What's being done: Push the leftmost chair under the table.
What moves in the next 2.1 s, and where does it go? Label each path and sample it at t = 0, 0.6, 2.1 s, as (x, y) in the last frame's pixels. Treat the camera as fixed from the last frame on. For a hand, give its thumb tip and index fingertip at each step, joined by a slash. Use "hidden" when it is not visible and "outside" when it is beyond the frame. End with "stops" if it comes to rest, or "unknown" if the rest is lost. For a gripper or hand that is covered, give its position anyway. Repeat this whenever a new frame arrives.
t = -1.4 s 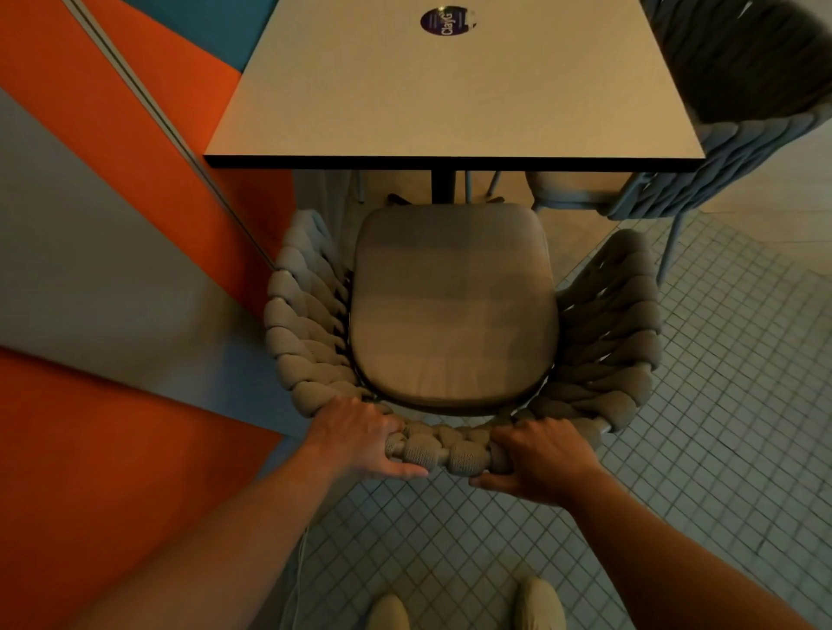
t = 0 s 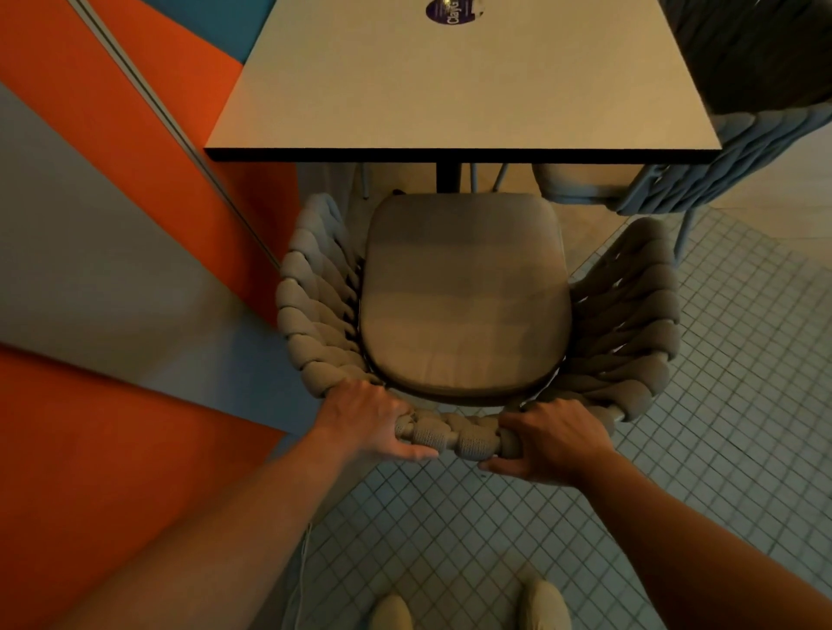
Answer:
left hand: (435, 456)/(403, 412) (441, 440)/(390, 430) (414, 440)/(410, 413)
right hand: (480, 463)/(500, 425) (484, 462)/(510, 433) (517, 454)/(507, 431)

